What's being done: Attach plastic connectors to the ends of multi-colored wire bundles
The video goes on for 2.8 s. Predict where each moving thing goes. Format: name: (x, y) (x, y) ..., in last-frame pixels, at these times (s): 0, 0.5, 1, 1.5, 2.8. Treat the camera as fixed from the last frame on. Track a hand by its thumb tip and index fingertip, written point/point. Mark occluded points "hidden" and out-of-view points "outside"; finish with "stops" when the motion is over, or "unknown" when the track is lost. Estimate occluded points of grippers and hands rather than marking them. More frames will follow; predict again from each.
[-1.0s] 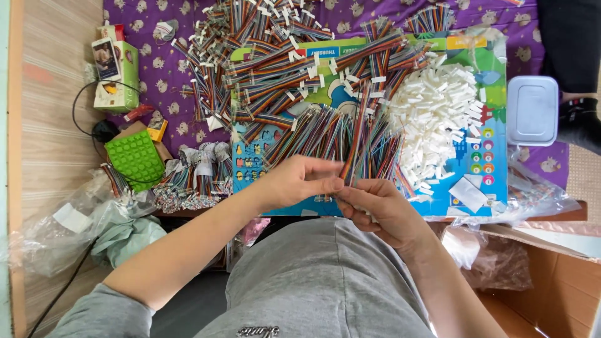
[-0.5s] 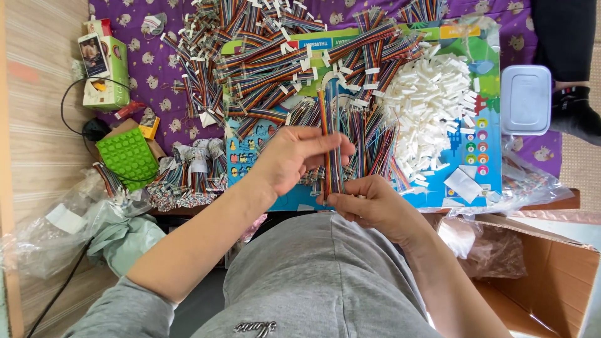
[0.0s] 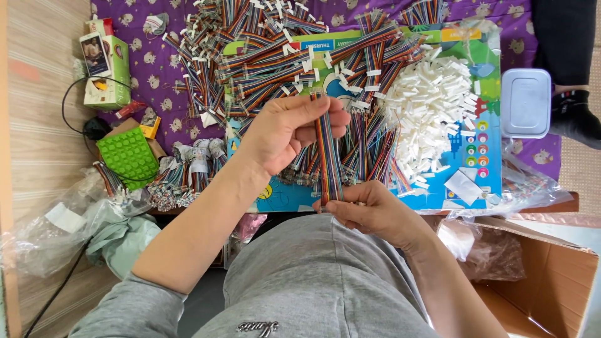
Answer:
multi-colored ribbon wire bundle: (326, 152) (326, 192) (324, 191) (325, 190) (334, 182)
handful of white plastic connectors: hidden hidden (402, 160) (408, 167) (370, 179)
left hand: (327, 101)/(339, 104) (363, 172)/(365, 175) (363, 171)/(366, 173) (362, 171)/(363, 174) (352, 185)/(355, 192)
right hand: (326, 206)/(337, 224) (370, 139)/(352, 149) (361, 144)/(358, 151) (368, 146)/(362, 154) (362, 163)/(348, 144)

